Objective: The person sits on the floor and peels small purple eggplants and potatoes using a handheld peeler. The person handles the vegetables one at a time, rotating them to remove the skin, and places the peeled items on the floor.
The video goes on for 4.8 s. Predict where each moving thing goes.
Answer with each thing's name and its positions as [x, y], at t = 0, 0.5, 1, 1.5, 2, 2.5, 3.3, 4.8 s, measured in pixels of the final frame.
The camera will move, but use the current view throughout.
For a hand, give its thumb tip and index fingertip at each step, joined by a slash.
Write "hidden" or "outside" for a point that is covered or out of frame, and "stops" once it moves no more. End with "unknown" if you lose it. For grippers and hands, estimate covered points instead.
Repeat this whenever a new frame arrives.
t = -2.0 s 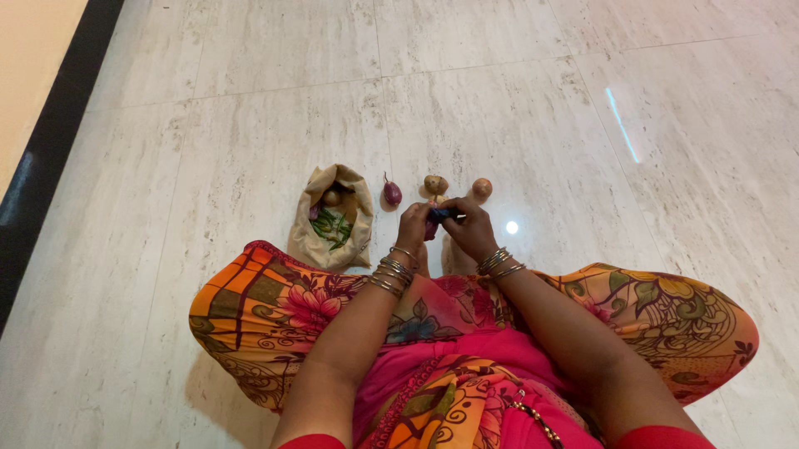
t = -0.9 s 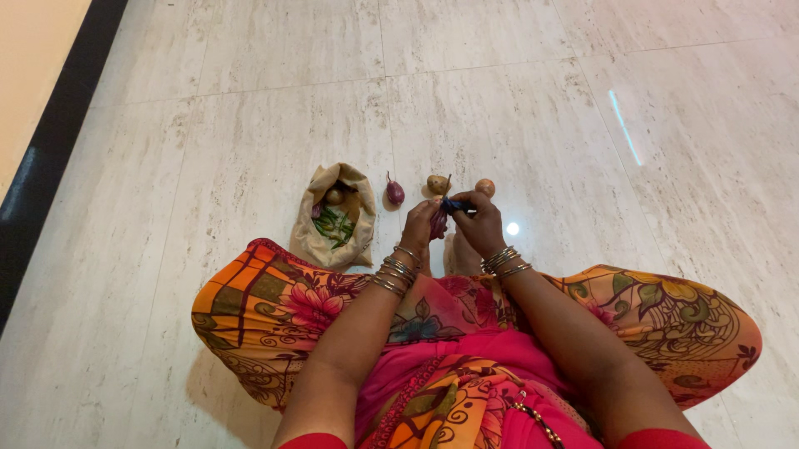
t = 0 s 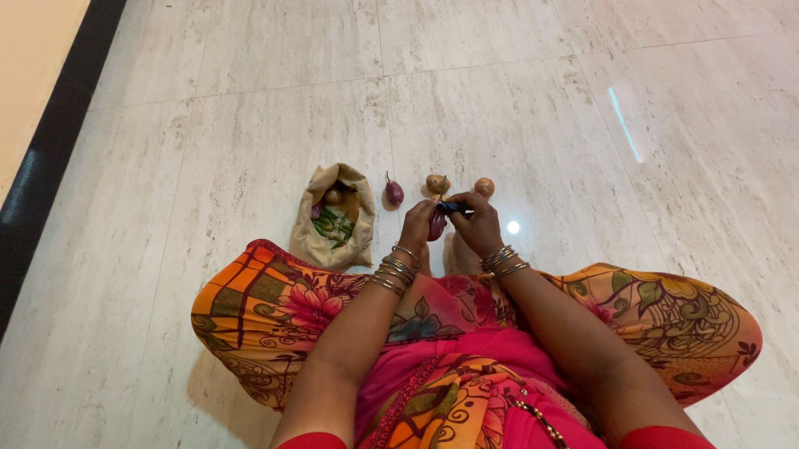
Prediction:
small purple eggplant with stem: [436, 224] [416, 212] [432, 225] [418, 213] [431, 224] [422, 216] [416, 213] [438, 224]
small blue peeler: [451, 207] [427, 232] [445, 211] [429, 229] [445, 212] [433, 225] [426, 233] [454, 208]
left hand: [433, 201]/[441, 207] [405, 195]/[413, 195] [432, 197]/[437, 206] [410, 194]/[415, 194] [428, 199]/[436, 205] [415, 199]/[417, 204] [407, 196]/[415, 201] [436, 204]/[441, 209]
right hand: [451, 211]/[450, 199] [430, 235]/[426, 226] [447, 215]/[446, 203] [431, 235]/[428, 225] [444, 217]/[444, 205] [434, 230]/[432, 219] [429, 238]/[424, 229] [455, 211]/[455, 201]

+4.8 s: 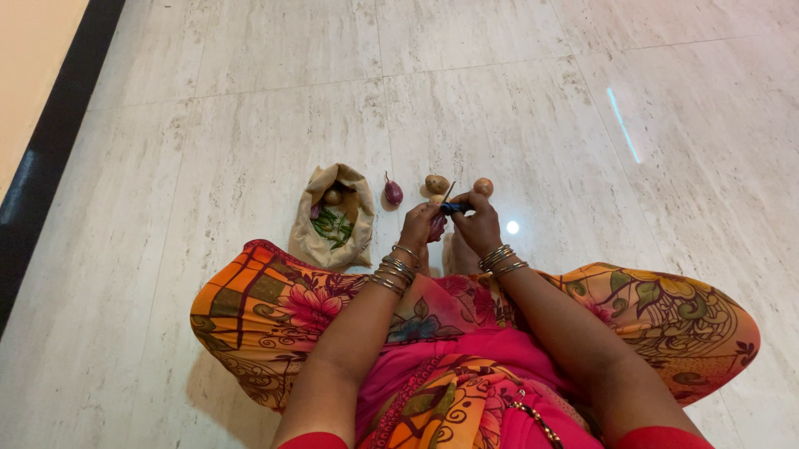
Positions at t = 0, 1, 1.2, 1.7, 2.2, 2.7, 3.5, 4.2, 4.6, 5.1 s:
small purple eggplant with stem: [437, 224] [436, 225] [434, 225] [425, 214] [431, 226] [422, 217] [416, 215] [429, 224] [417, 214] [436, 227]
small blue peeler: [453, 208] [450, 210] [449, 210] [431, 226] [440, 215] [430, 229] [427, 233] [442, 213] [426, 233] [449, 209]
left hand: [435, 204]/[441, 209] [432, 206]/[439, 210] [432, 202]/[438, 211] [420, 197]/[423, 200] [428, 200]/[434, 211] [416, 195]/[421, 205] [407, 196]/[414, 206] [425, 200]/[435, 206] [409, 195]/[415, 207] [431, 205]/[438, 212]
right hand: [454, 211]/[455, 201] [450, 213]/[451, 203] [449, 215]/[450, 204] [435, 230]/[434, 218] [442, 220]/[443, 209] [431, 233]/[430, 223] [429, 238]/[427, 228] [443, 219]/[443, 208] [429, 236]/[426, 226] [450, 214]/[449, 203]

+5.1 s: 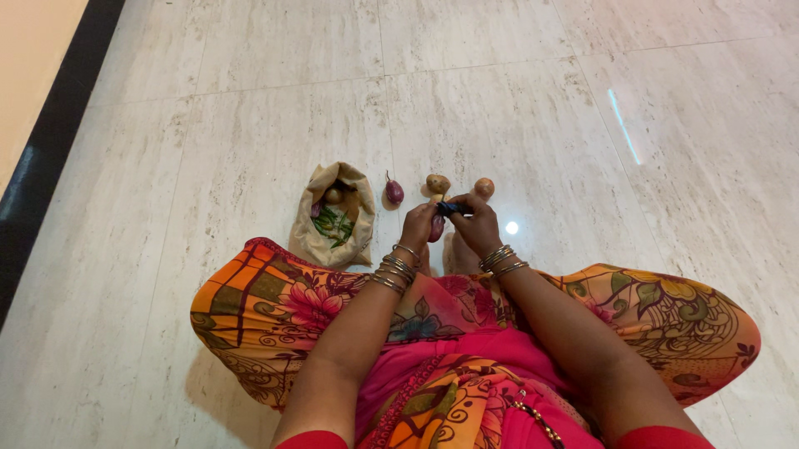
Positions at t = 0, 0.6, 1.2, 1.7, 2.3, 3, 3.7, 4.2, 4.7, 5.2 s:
small purple eggplant with stem: [437, 226] [424, 214] [426, 215] [426, 214] [429, 217] [432, 229] [420, 217] [436, 228] [423, 218] [436, 227]
small blue peeler: [451, 208] [433, 225] [434, 220] [433, 224] [437, 222] [442, 216] [429, 235] [451, 212] [433, 224] [451, 211]
left hand: [432, 204]/[440, 211] [420, 198]/[425, 207] [422, 199]/[428, 208] [422, 201]/[430, 209] [422, 200]/[431, 207] [427, 205]/[438, 213] [412, 201]/[418, 206] [433, 204]/[442, 210] [420, 197]/[423, 211] [433, 199]/[443, 212]
right hand: [451, 213]/[451, 202] [437, 231]/[434, 220] [437, 227]/[437, 214] [434, 229]/[434, 216] [438, 229]/[441, 215] [442, 221]/[443, 209] [430, 240]/[426, 227] [450, 218]/[451, 206] [436, 230]/[436, 218] [449, 217]/[454, 207]

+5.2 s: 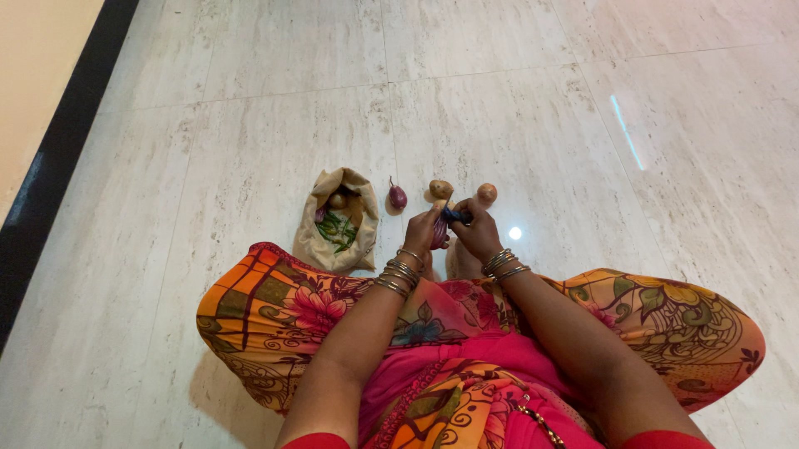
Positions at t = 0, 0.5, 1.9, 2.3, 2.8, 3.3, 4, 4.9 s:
small purple eggplant with stem: [439, 232] [430, 222] [438, 234] [421, 224] [438, 234] [422, 225] [435, 233] [437, 234]
small blue peeler: [454, 216] [436, 235] [455, 215] [429, 241] [451, 220] [432, 237] [447, 221] [451, 221]
left hand: [437, 205]/[446, 217] [428, 204]/[431, 213] [438, 209]/[446, 218] [414, 202]/[417, 212] [435, 211]/[443, 222] [413, 204]/[425, 213] [432, 209]/[441, 214] [438, 210]/[444, 217]
right hand: [452, 222]/[457, 212] [437, 240]/[435, 230] [454, 220]/[454, 211] [430, 245]/[427, 238] [450, 226]/[454, 216] [434, 242]/[433, 233] [446, 226]/[449, 217] [452, 226]/[454, 216]

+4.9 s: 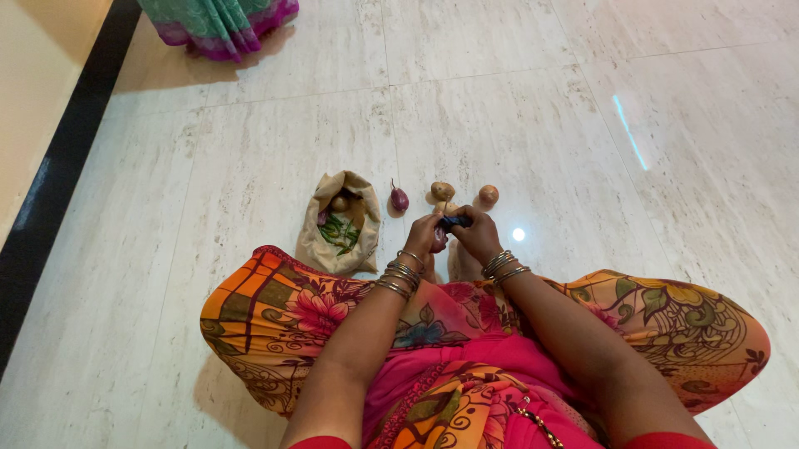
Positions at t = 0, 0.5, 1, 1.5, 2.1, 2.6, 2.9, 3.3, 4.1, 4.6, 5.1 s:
small purple eggplant with stem: [438, 236] [423, 225] [438, 235] [422, 223] [438, 235] [425, 227] [436, 234] [432, 230] [440, 235] [425, 227] [436, 234]
small blue peeler: [452, 222] [432, 242] [455, 218] [433, 241] [453, 220] [434, 242] [450, 223] [448, 224] [456, 219] [438, 234] [450, 223]
left hand: [439, 211]/[445, 218] [418, 209]/[419, 215] [438, 213]/[442, 221] [415, 205]/[421, 210] [438, 214]/[444, 219] [422, 209]/[423, 212] [436, 212]/[440, 217] [430, 209]/[437, 213] [441, 213]/[446, 221] [421, 207]/[425, 216] [436, 209]/[443, 219]
right hand: [453, 227]/[455, 218] [435, 246]/[433, 238] [454, 223]/[455, 214] [435, 246]/[434, 236] [451, 226]/[453, 216] [436, 246]/[433, 238] [449, 229]/[450, 220] [444, 230]/[446, 220] [454, 226]/[457, 215] [437, 239]/[438, 230] [449, 228]/[450, 218]

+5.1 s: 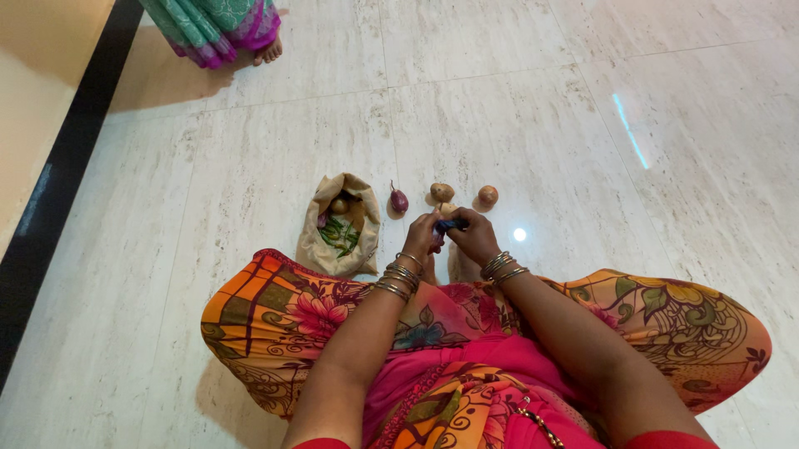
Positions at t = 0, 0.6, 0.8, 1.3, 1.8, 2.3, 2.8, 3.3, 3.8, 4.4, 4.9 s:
small purple eggplant with stem: [436, 236] [428, 224] [422, 224] [442, 235] [424, 225] [438, 235] [428, 227] [432, 232] [436, 234] [431, 232] [435, 238]
small blue peeler: [449, 224] [442, 229] [432, 241] [455, 220] [433, 240] [449, 224] [438, 232] stops
left hand: [435, 210]/[442, 221] [423, 207]/[431, 215] [414, 204]/[419, 211] [439, 211]/[447, 218] [417, 206]/[420, 216] [436, 211]/[442, 220] [420, 206]/[432, 212] [423, 211]/[435, 219] [432, 212]/[439, 221] [425, 213]/[434, 220] [432, 218]/[440, 223]
right hand: [448, 229]/[449, 219] [443, 235]/[444, 224] [433, 245]/[433, 237] [453, 225]/[455, 216] [434, 244]/[434, 234] [447, 228]/[449, 218] [440, 236]/[441, 226] [441, 235]/[442, 225] [443, 231]/[447, 219] [438, 239]/[440, 229] [443, 236]/[444, 225]

